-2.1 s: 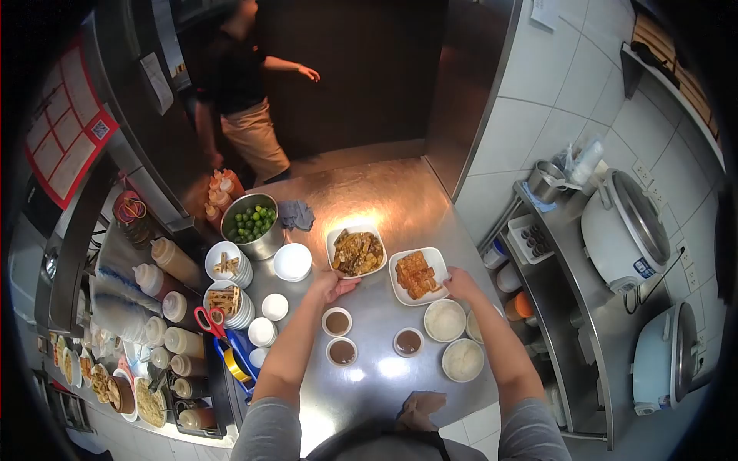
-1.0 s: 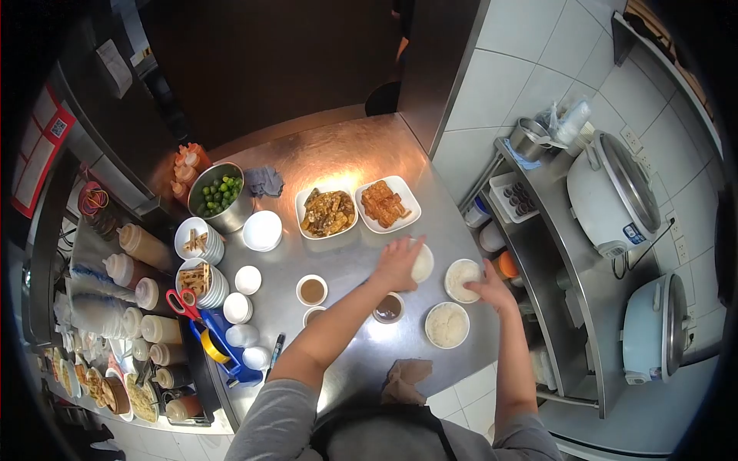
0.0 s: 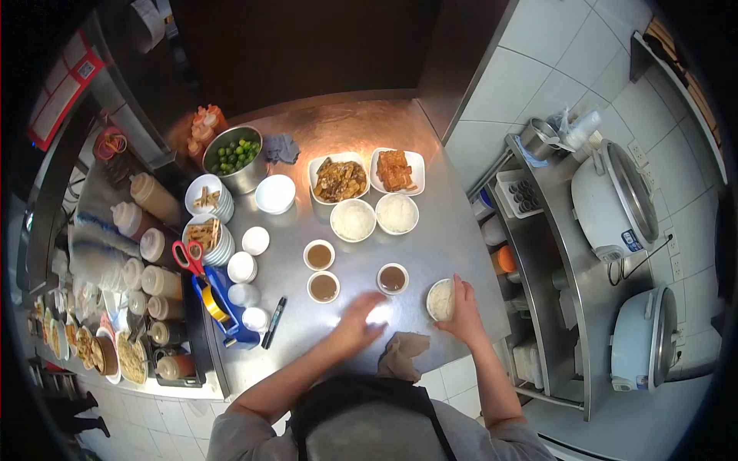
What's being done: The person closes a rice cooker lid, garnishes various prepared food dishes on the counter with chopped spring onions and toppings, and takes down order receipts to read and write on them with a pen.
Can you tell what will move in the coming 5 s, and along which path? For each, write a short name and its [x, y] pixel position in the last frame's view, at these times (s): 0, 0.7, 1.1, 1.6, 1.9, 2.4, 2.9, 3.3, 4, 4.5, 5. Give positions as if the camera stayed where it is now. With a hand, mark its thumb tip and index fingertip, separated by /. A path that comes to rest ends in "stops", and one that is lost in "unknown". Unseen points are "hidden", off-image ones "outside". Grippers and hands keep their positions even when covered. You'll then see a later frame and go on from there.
small bowl of white rice: [444, 300] [434, 228] stops
brown paper napkin: [402, 355] [340, 352] [325, 352] stops
left hand: [385, 327]/[386, 299] [338, 377]/[329, 361] [307, 416]/[283, 398] outside outside [71, 337]/[67, 325] [102, 243]/[105, 243] [106, 244]/[109, 244] [56, 338]/[58, 331] [49, 347]/[49, 346] [46, 344]/[46, 343]
right hand: [437, 326]/[459, 275] [418, 287]/[436, 260] [320, 411]/[307, 400] outside [116, 385]/[114, 380] [107, 239]/[110, 236] [121, 232]/[122, 228] [121, 227]/[123, 225] [65, 303]/[65, 300] [47, 342]/[49, 342] [45, 339]/[45, 338]

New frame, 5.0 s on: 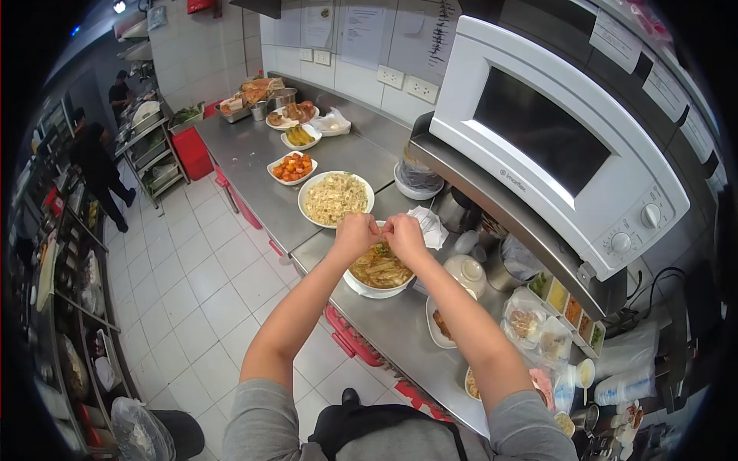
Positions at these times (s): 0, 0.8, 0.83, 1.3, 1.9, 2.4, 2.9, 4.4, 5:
large white bowl of noodle soup: [379, 260] [381, 258] [381, 258] [364, 281] [487, 411] outside outside outside outside
round white underplate: [378, 272] [377, 269] [376, 270] hidden hidden hidden outside hidden hidden
left hand: [375, 235]/[373, 232] [345, 230]/[359, 236] [345, 231]/[359, 237] [326, 262]/[337, 260] [434, 388]/[437, 379] outside outside outside outside
right hand: [389, 235]/[386, 229] [420, 281]/[410, 277] [420, 278]/[409, 274] [400, 290]/[396, 282] [521, 419]/[513, 403] outside outside outside outside

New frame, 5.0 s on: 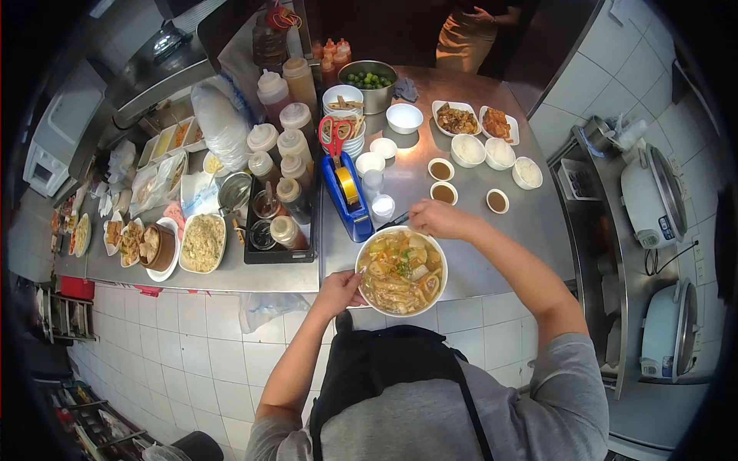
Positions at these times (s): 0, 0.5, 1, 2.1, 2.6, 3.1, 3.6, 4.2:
brown paper napkin: [438, 269] [444, 307] [413, 333] [391, 317] [388, 325] [426, 329] [487, 324] [530, 291]
large white bowl of noodle soup: [400, 271] [400, 270] [401, 272] [398, 269] [398, 269] [400, 270] [471, 275] [542, 236]
round white underplate: hidden hidden hidden [395, 282] [421, 282] [446, 283] [472, 283] [536, 240]
left hand: [360, 275]/[365, 280] [360, 275]/[366, 283] [359, 274]/[363, 276] [351, 288]/[348, 280] [349, 282]/[346, 273] [358, 243]/[376, 249] [439, 250]/[451, 255] [507, 219]/[503, 223]
right hand: [422, 231]/[420, 231] [446, 301]/[442, 296] [425, 332]/[425, 328] [409, 324]/[406, 320] [398, 326]/[396, 320] [450, 283]/[439, 280] [514, 279]/[494, 280] [568, 256]/[553, 251]

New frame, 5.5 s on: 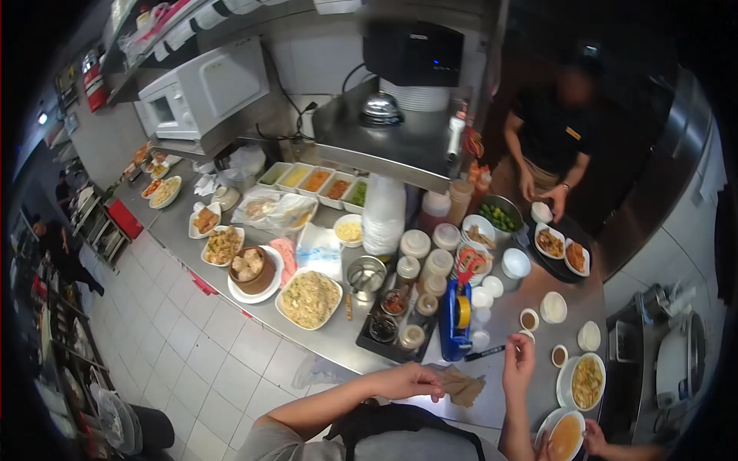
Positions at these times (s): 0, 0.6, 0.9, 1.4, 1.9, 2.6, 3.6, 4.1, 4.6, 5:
left hand: [436, 394]/[439, 390] [305, 210]/[309, 199] [310, 183]/[318, 180] [343, 192]/[344, 192] [340, 184]/[342, 186] [301, 196]/[303, 196] [548, 382]/[546, 383] [538, 404]/[549, 393] [285, 399]/[273, 395] [253, 392]/[252, 386]
right hand: [509, 345]/[512, 338] [353, 263]/[349, 258] [343, 196]/[343, 196] [359, 197]/[361, 199] [358, 186]/[359, 188] [336, 219]/[335, 214] [556, 388]/[556, 385] [545, 393]/[555, 372] [377, 410]/[365, 379] [256, 374]/[254, 362]

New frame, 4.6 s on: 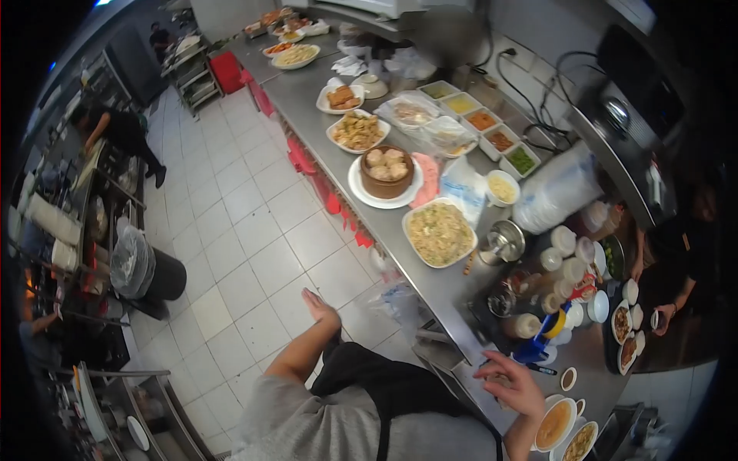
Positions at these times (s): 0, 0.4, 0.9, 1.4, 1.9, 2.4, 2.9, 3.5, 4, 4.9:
brown paper napkin: [509, 380] [509, 380] [509, 380] [509, 380] [509, 380] [509, 380] [509, 380] [509, 380] [509, 380] [495, 393]
left hand: [341, 318]/[329, 307] [305, 293]/[305, 286] [304, 263]/[305, 252] [316, 189]/[315, 191] [300, 161]/[310, 163] [288, 157]/[290, 156] [352, 291]/[355, 289] [532, 387]/[532, 381] [537, 393]/[536, 385] [473, 388]/[477, 384]
right hand: [483, 389]/[487, 351] [349, 288]/[350, 272] [383, 199]/[389, 200] [382, 198]/[385, 201] [384, 199]/[388, 201] [384, 199]/[389, 203] [372, 288]/[369, 288] [415, 451]/[413, 447] outside/[410, 460] [509, 406]/[512, 408]

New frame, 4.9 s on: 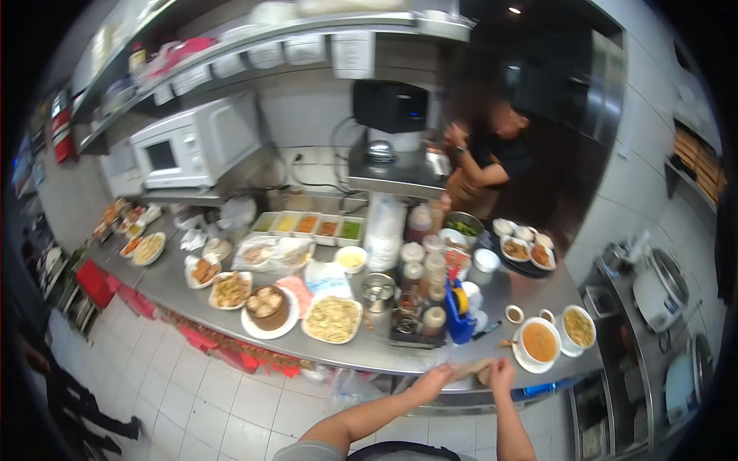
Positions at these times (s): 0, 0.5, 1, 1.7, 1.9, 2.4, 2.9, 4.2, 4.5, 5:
printed order receipt: [304, 48] [304, 48] [304, 48] [304, 48] [305, 49] [230, 202] [228, 241] [253, 226] stops
left hand: [449, 381]/[449, 377] [263, 436]/[264, 433] unknown
right hand: [490, 365]/[494, 364] [402, 401]/[407, 403] unknown

